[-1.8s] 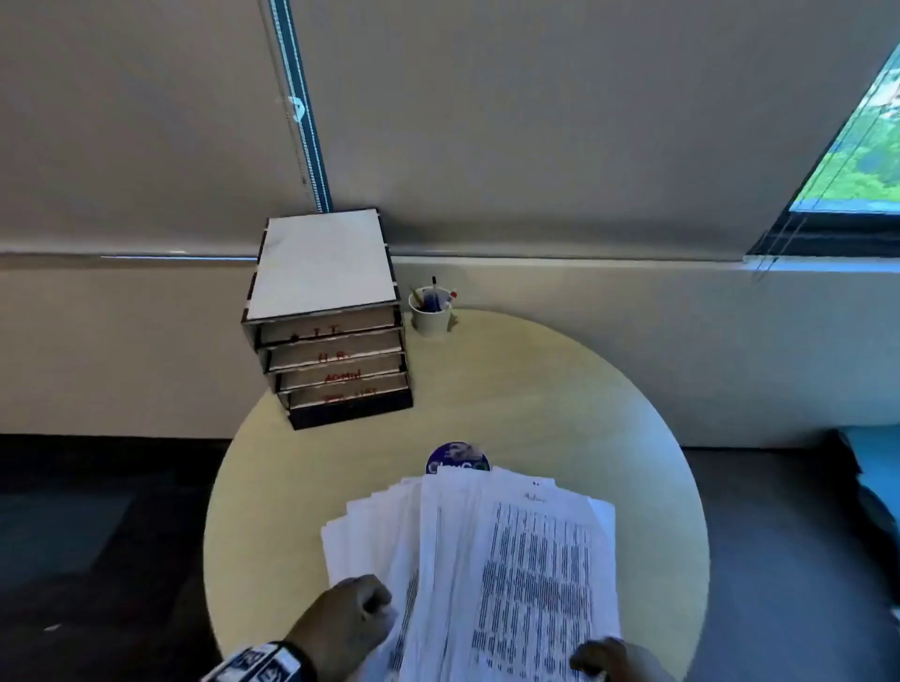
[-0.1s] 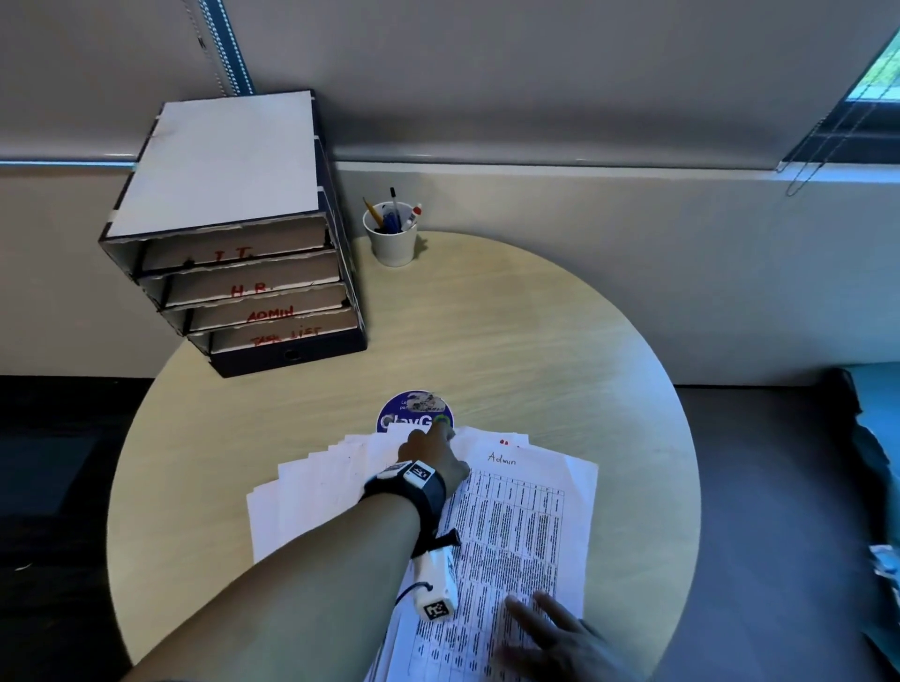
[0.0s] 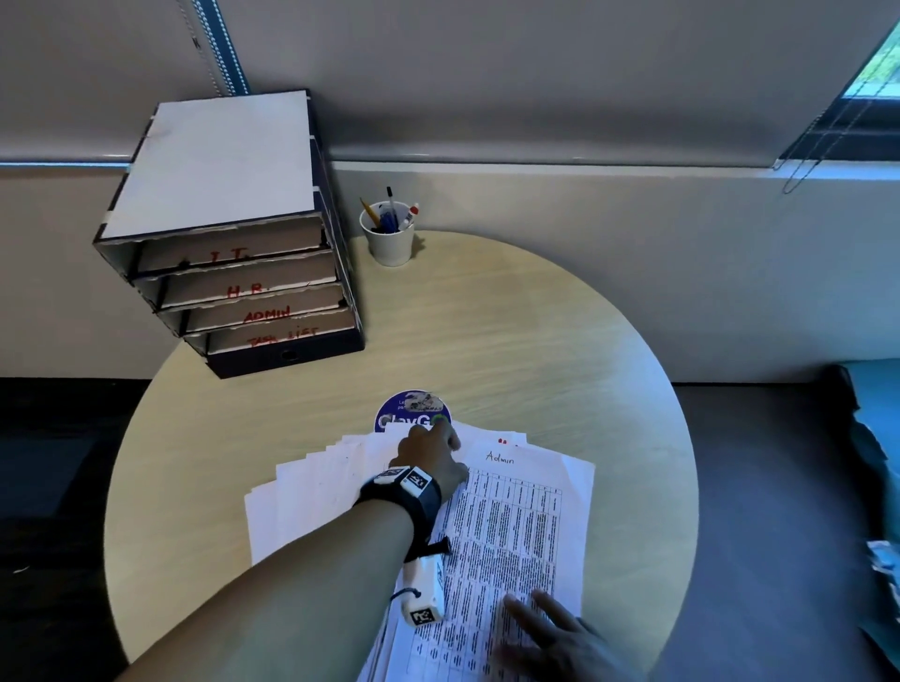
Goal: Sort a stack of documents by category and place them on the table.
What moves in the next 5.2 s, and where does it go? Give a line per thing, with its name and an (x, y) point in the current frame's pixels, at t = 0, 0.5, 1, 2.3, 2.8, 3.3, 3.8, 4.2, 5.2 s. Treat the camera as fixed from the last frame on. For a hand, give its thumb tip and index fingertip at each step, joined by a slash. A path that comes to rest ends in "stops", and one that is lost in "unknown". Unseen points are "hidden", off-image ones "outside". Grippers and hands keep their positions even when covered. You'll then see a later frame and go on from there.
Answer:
bunch of white sheets labeled Admin: hidden hidden (483, 601) (523, 649) (517, 657) (515, 641) (511, 636) (515, 637) (520, 645)

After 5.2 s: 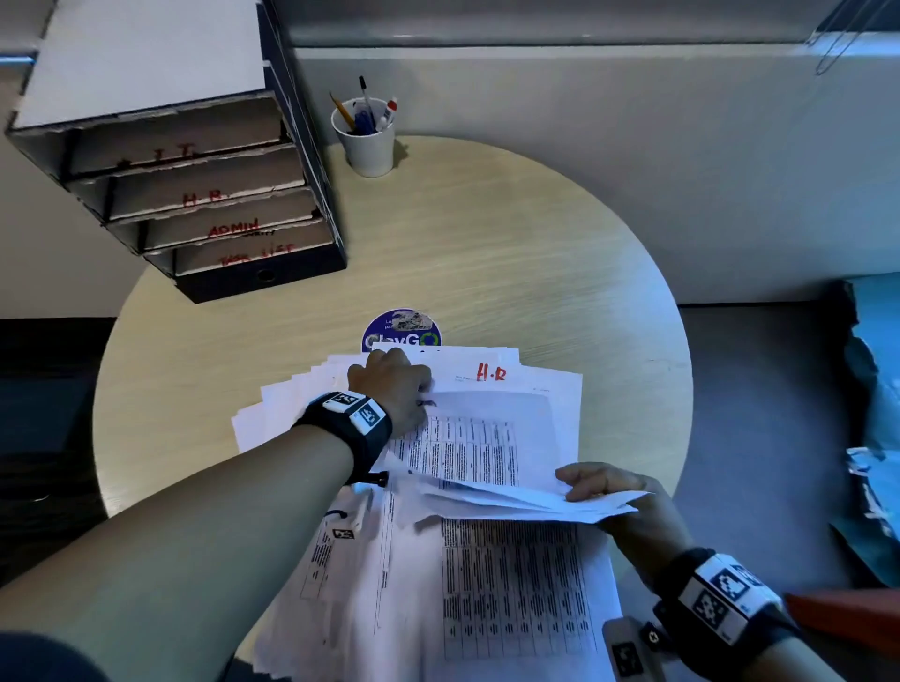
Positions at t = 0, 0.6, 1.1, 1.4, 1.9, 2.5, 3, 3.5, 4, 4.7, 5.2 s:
bunch of white sheets labeled Admin: (509, 541) (505, 547) (512, 547) (502, 561) (473, 493) (450, 493) (414, 324) (437, 415) (445, 365) (502, 323) (443, 274)
left hand: (422, 409)/(424, 396) (428, 408)/(429, 385) (440, 419)/(446, 420) (445, 482)/(450, 488) (417, 451)/(402, 435) (404, 416)/(419, 407) (318, 389)/(294, 358) (355, 422)/(334, 373) (346, 398)/(353, 374) (272, 324)/(254, 264) unknown
right hand: (581, 518)/(578, 511) (563, 513)/(569, 506) (580, 512)/(606, 445) (560, 504)/(555, 477) (525, 442)/(538, 420) (459, 424)/(432, 347) (529, 349)/(528, 333) (492, 411)/(503, 386) (519, 364)/(546, 333) (593, 279)/(614, 282) unknown

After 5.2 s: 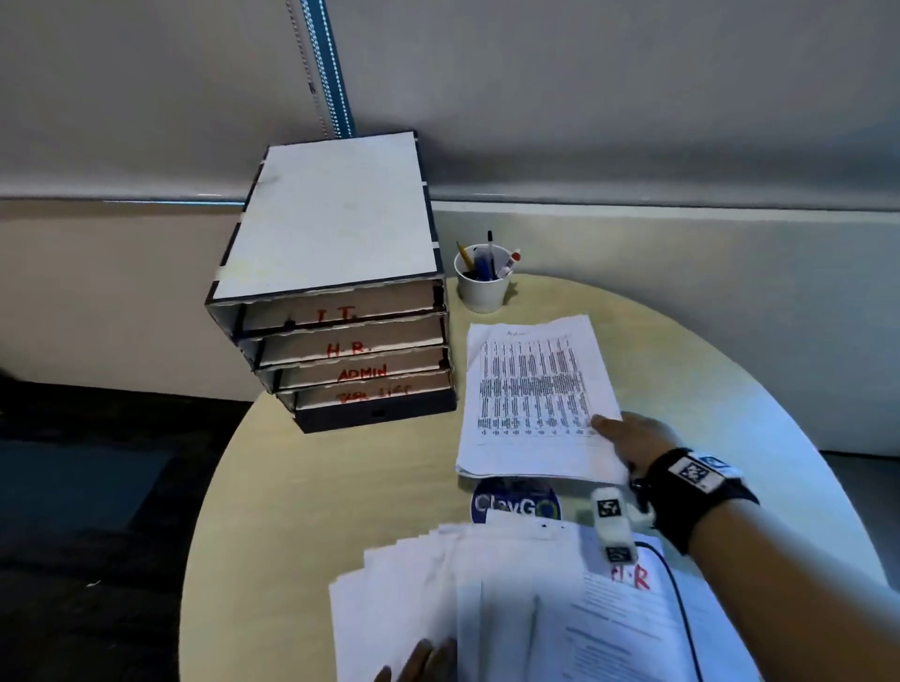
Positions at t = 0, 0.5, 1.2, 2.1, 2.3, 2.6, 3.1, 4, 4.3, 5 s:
bunch of white sheets labeled Admin: (580, 448) (524, 393) stops
bunch of white sheets labeled H.R.: (626, 647) (626, 647) outside outside outside outside outside outside outside outside

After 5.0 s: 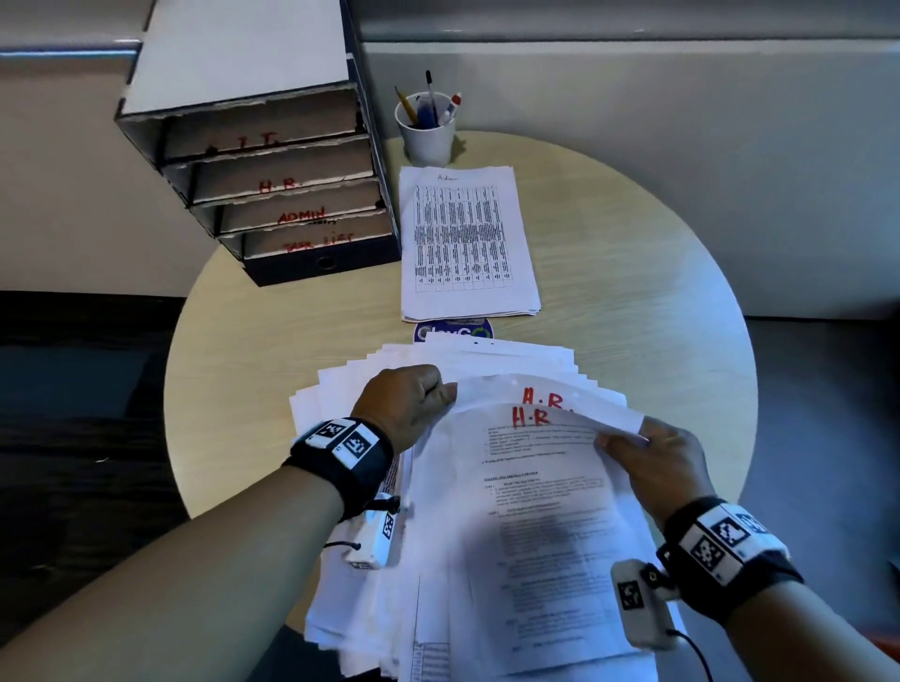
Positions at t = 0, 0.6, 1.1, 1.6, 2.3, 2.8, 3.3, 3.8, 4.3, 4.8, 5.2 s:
bunch of white sheets labeled H.R.: (541, 523) (561, 524) (562, 515) (562, 521) (547, 570) (558, 559) (542, 580) (536, 608) (544, 598) (542, 587) (548, 573)
left hand: (452, 385)/(428, 404) (425, 406)/(434, 373) (459, 403)/(449, 401) (432, 395)/(429, 402) (453, 426)/(453, 410) (445, 448)/(462, 442) (448, 445)/(433, 444) (444, 434)/(431, 390) (420, 420)/(425, 395) (430, 411)/(435, 411) (419, 418)/(432, 421)
right hand: (600, 438)/(603, 427) (655, 462)/(663, 449) (638, 445)/(648, 434) (629, 437)/(636, 433) (611, 488)/(610, 469) (603, 456)/(605, 440) (613, 516)/(611, 437) (630, 543)/(625, 518) (620, 548)/(627, 527) (616, 523)/(619, 512) (603, 482)/(602, 423)

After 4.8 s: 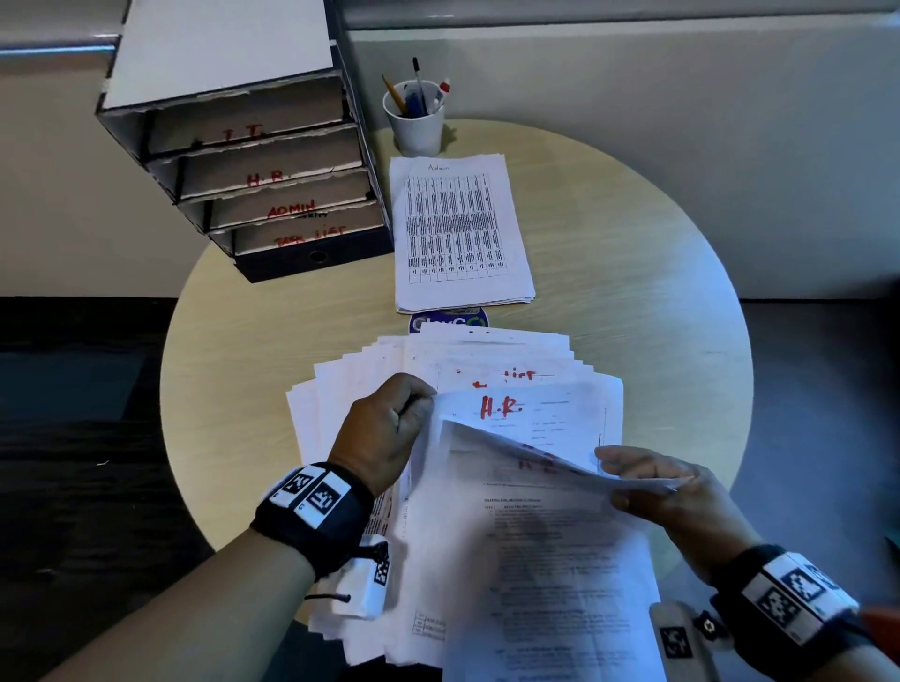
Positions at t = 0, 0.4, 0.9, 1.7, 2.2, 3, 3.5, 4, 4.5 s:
bunch of white sheets labeled H.R.: (541, 570) (547, 556) (539, 560) (532, 560) (523, 535) (556, 480) (462, 323) (439, 300) (472, 374)
left hand: (426, 400)/(431, 400) (415, 408)/(428, 410) (420, 430)/(427, 418) (420, 445)/(416, 440) (442, 435)/(430, 412) (507, 395)/(523, 380) (373, 369)/(314, 346) (397, 373)/(374, 334) (423, 418)/(404, 385)
right hand: (613, 505)/(616, 494) (601, 466)/(599, 407) (595, 497)/(612, 487) (580, 483)/(588, 478) (566, 446)/(567, 429) (523, 406)/(470, 328) (603, 370)/(599, 357) (534, 396)/(549, 378) (529, 396)/(541, 368)

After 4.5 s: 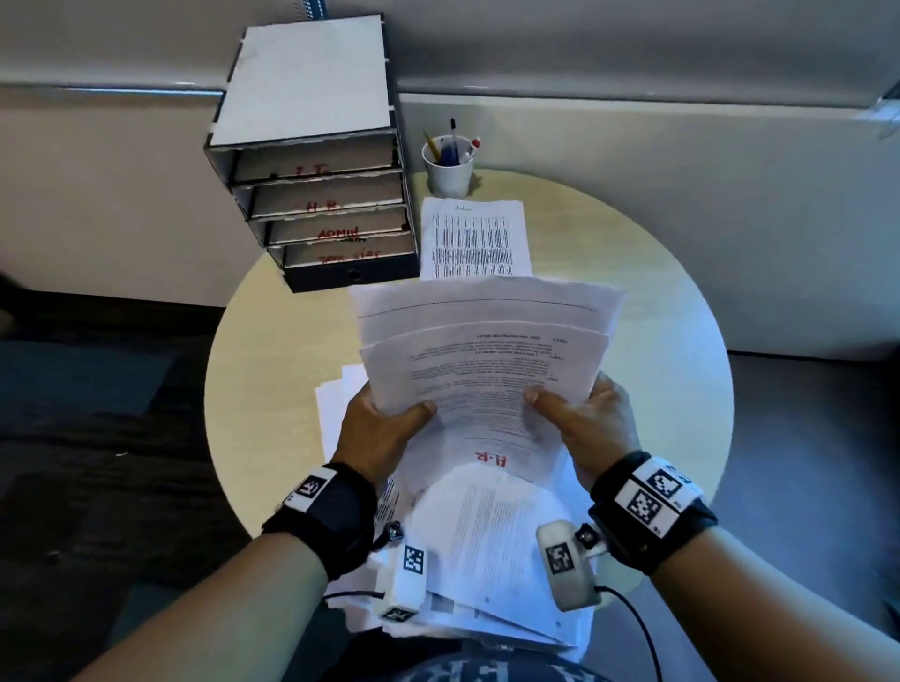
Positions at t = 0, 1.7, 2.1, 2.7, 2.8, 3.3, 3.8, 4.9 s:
bunch of white sheets labeled H.R.: (481, 380) hidden hidden (595, 257) stops
bunch of white sheets labeled Tasks List: (489, 548) (489, 548) (489, 548) (489, 548) (489, 548) (496, 526) (510, 589) (524, 534)

